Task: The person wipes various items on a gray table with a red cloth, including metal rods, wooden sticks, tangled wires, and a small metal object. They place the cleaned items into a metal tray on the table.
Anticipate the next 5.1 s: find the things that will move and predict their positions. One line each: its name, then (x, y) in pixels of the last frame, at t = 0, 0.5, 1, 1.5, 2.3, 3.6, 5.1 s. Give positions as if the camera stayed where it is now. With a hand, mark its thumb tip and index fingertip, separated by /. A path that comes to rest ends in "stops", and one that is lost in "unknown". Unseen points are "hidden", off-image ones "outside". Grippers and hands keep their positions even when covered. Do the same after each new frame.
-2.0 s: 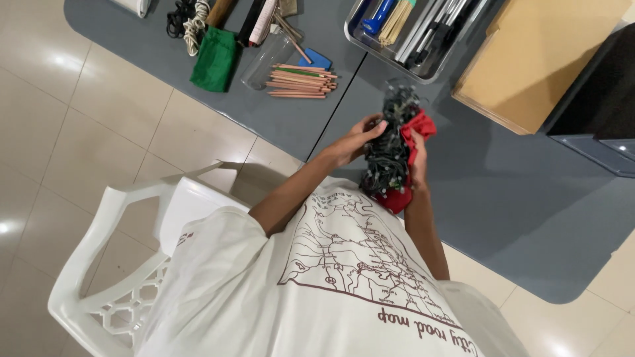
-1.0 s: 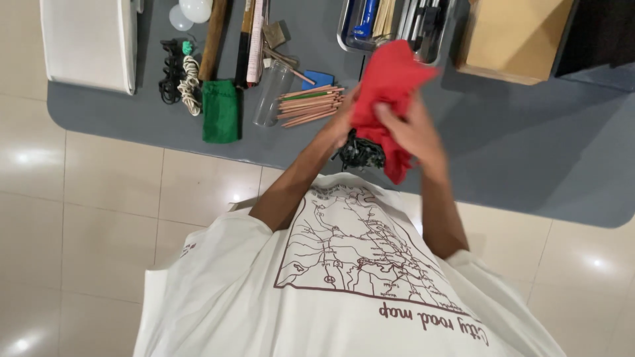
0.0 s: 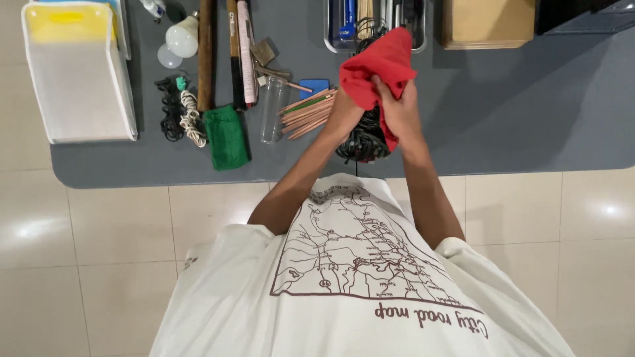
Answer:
bundle of dark green string lights: (367, 129) (353, 82) (401, 79) (362, 75) (366, 93) (354, 86) outside
red cloth: (379, 71) (422, 88) (425, 90) (408, 98) (411, 55) (413, 99) (388, 134)
left hand: (378, 82)/(373, 65) (324, 49)/(363, 51) (373, 49)/(358, 27) (345, 48)/(355, 52) (353, 61)/(367, 63) (325, 64)/(360, 66) outside
right hand: (376, 78)/(381, 62) (443, 69)/(403, 47) (419, 75)/(397, 67) (399, 101)/(402, 77) (404, 73)/(412, 46) (436, 96)/(425, 83) (389, 106)/(385, 112)

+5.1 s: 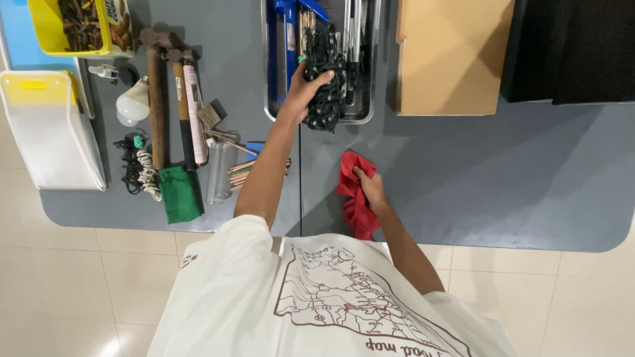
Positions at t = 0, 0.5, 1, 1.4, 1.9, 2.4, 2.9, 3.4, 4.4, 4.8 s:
bundle of dark green string lights: (323, 79) (338, 66) (334, 87) stops
red cloth: (355, 193) (357, 195) (358, 193) (357, 195) (357, 194) (367, 182) (359, 190) (343, 189) (318, 185) (316, 180)
clear plastic tube: (220, 173) (220, 173) (220, 173) (220, 173) (220, 173) (220, 173) (220, 173) (225, 172) (240, 166) (245, 163)
bunch of wooden pencils: (243, 175) (243, 175) (243, 175) (243, 175) (243, 175) (243, 175) (243, 175) (243, 175) (260, 185) (266, 172)
left hand: (331, 73)/(319, 58) (341, 66)/(319, 50) (330, 78)/(314, 53) (327, 77)/(316, 55) (313, 109)/(308, 103) (286, 188)/(285, 186) (249, 188)/(248, 185) (235, 184)/(234, 181) (243, 184)/(239, 178) (242, 185)/(235, 174)
right hand: (357, 167)/(355, 170) (357, 169)/(353, 175) (359, 168)/(354, 170) (357, 168)/(353, 170) (358, 166)/(356, 167) (367, 153)/(364, 152) (366, 164)/(367, 159) (342, 163)/(348, 159) (304, 177)/(314, 157) (287, 186)/(295, 162)

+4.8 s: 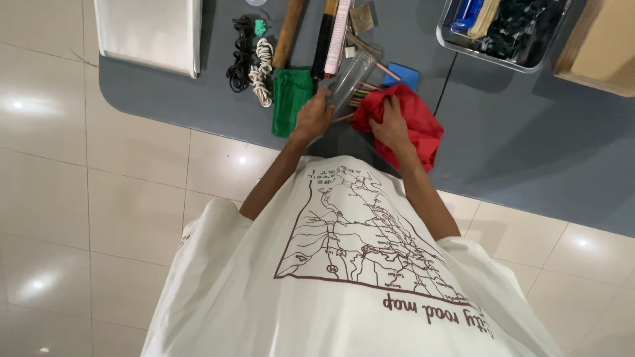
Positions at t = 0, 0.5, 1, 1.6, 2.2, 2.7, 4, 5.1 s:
red cloth: (405, 124) (402, 126) (413, 125) (416, 123) (403, 128) (404, 125) (371, 76) (380, 107)
coiled white cord: (261, 86) (261, 86) (261, 86) (261, 86) (263, 67) (258, 69) (368, 89) (376, 90)
bunch of wooden pencils: (363, 99) (356, 106) (385, 110) stops
left hand: (331, 107)/(326, 92) (325, 105)/(323, 93) (279, 91)/(274, 83) (298, 84)/(292, 72) (273, 65)/(243, 46) (264, 69)/(253, 61) (351, 69)/(364, 65) (365, 81)/(377, 84)
right hand: (371, 122)/(386, 100) (375, 122)/(388, 101) (418, 104)/(420, 97) (425, 102)/(428, 92) (405, 110)/(411, 106) (407, 104)/(413, 101) (377, 72)/(383, 53) (386, 91)/(378, 82)

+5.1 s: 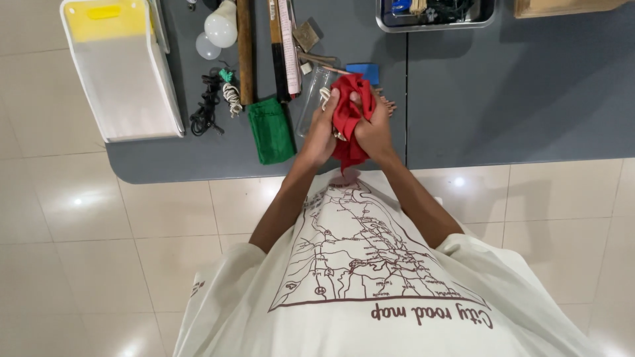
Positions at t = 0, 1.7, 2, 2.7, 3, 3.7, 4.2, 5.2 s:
red cloth: (352, 111) (454, 96) (452, 97) (407, 106) (380, 125) (363, 131) (335, 105) (365, 97)
coiled white cord: (328, 103) outside outside stops
coiled white cord: (232, 98) (232, 98) (232, 98) (232, 98) (232, 98) (221, 93) (323, 123) (367, 123)
left hand: (332, 91)/(347, 89) outside unknown
right hand: (352, 95)/(343, 88) (468, 70)/(465, 67) (465, 70)/(462, 68) (407, 83)/(408, 72) (377, 103)/(378, 91) (361, 109)/(366, 97) (344, 96)/(350, 81) (398, 77)/(384, 73)

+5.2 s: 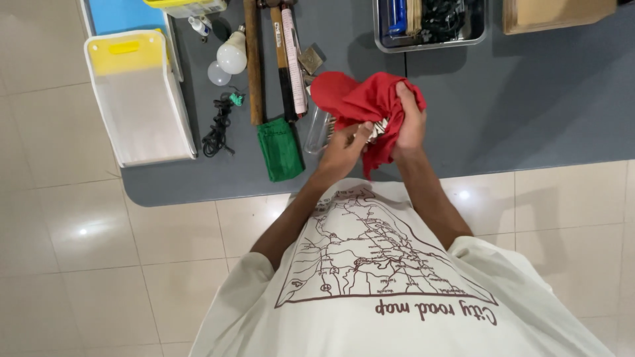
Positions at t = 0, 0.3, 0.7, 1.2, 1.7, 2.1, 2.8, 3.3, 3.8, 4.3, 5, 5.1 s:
red cloth: (372, 107) (398, 104) (421, 121) (430, 85) (419, 101) (419, 100) (415, 104) (429, 97) (381, 92) (336, 144) stops
coiled white cord: (375, 130) (387, 137) (396, 118) (408, 22) outside outside outside stops
bundled black cable: (217, 126) (217, 126) (217, 126) (217, 126) (217, 126) (217, 126) (217, 126) (217, 126) (217, 126) (217, 126) (206, 115) (205, 110)
left hand: (367, 126)/(367, 143) (382, 150)/(378, 129) (390, 136)/(381, 112) (399, 48)/(392, 24) outside outside outside (415, 97)/(415, 71) (374, 111)/(367, 89) (323, 148)/(321, 115) (217, 125)/(200, 114) (218, 122)/(208, 117)
right hand: (403, 88)/(389, 85) (424, 83)/(422, 88) (434, 91)/(431, 91) (420, 87)/(435, 73) (405, 110)/(418, 85) (404, 110)/(418, 83) (402, 113)/(415, 87) (411, 105)/(419, 84) (386, 93)/(388, 78) (335, 149)/(330, 119) (335, 135)/(340, 116) (336, 134)/(342, 116)

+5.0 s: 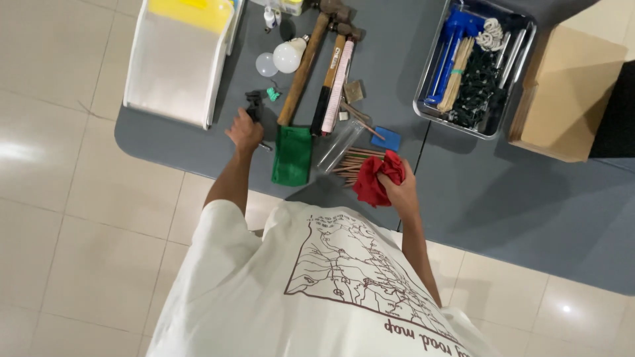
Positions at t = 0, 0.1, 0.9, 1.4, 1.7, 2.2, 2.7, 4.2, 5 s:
red cloth: (378, 178) (379, 177) (387, 145) (425, 140) (503, 136) (380, 160) (371, 167) (433, 176) (405, 164)
bundled black cable: (252, 111) (254, 106) (324, 139) (395, 172) (392, 128) (421, 114) (387, 116) (346, 152) (455, 22)
left hand: (254, 123)/(242, 107) (257, 121)/(248, 113) (382, 180)/(383, 162) (404, 183)/(402, 161) (383, 160)/(386, 146) (367, 181)/(371, 158) (340, 128)/(347, 109) (344, 129)/(352, 131) (431, 44)/(448, 16)
right hand: (381, 173)/(388, 158) (381, 173)/(390, 158) (395, 146)/(396, 134) (452, 135)/(441, 121) (510, 162)/(488, 127) (394, 161)/(392, 146) (382, 176)/(388, 157) (455, 173)/(449, 156) (418, 153)/(416, 153)

